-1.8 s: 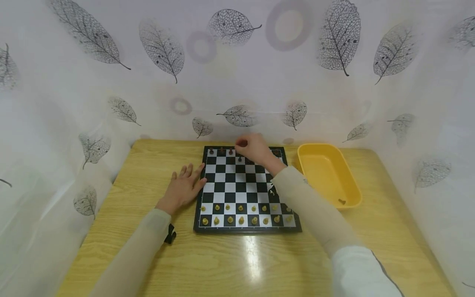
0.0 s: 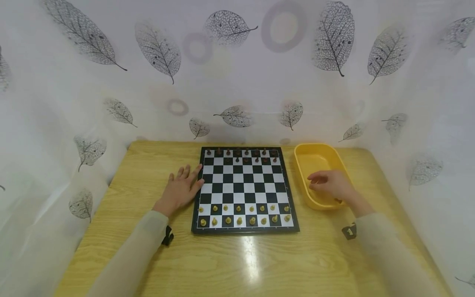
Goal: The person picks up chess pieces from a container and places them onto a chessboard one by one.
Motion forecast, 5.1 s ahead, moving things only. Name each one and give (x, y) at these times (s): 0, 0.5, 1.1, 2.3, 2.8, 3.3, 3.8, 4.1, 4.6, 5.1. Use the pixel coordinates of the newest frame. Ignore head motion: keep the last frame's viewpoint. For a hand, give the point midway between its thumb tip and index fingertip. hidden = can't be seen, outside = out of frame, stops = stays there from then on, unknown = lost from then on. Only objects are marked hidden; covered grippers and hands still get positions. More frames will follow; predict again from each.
dark brown chess pawn: hidden hidden hidden (312, 175) (313, 169) (288, 160) (268, 157) (257, 156) (237, 155) (225, 156)
right hand: (309, 184) (305, 188) (305, 188) (312, 174) (311, 163) (287, 159) (267, 157) (256, 155) (236, 153) (224, 154)

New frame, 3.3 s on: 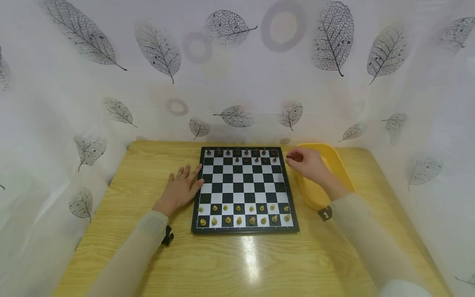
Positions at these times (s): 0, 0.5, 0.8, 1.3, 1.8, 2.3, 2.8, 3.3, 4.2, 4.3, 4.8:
dark brown chess pawn: (288, 160) (268, 157) (257, 156) (236, 155) (225, 156) (221, 157) (218, 159) stops
right hand: (287, 159) (267, 157) (256, 155) (235, 153) (224, 154) (220, 155) stops

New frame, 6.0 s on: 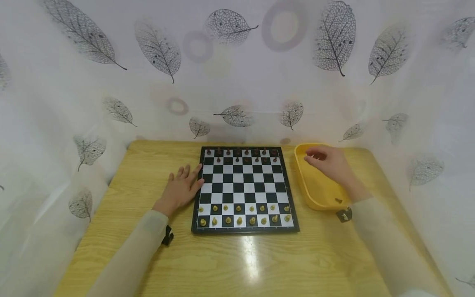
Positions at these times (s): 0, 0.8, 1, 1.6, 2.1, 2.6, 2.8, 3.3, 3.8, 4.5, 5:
dark brown chess pawn: (338, 200) (338, 200) (338, 200) hidden hidden hidden (325, 192) (322, 188) (317, 180) (308, 170) (299, 164)
right hand: (305, 156) (327, 177) (327, 181) (332, 190) (332, 194) (331, 196) (326, 195) (321, 188) (318, 180) (308, 168) (297, 162)

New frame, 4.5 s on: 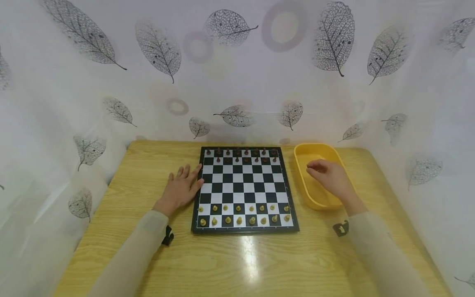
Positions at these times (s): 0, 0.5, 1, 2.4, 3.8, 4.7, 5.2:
dark brown chess pawn: (308, 170) (298, 164) (286, 159) (231, 155) (210, 158) stops
right hand: (307, 168) (297, 162) (286, 157) (229, 152) (208, 156) stops

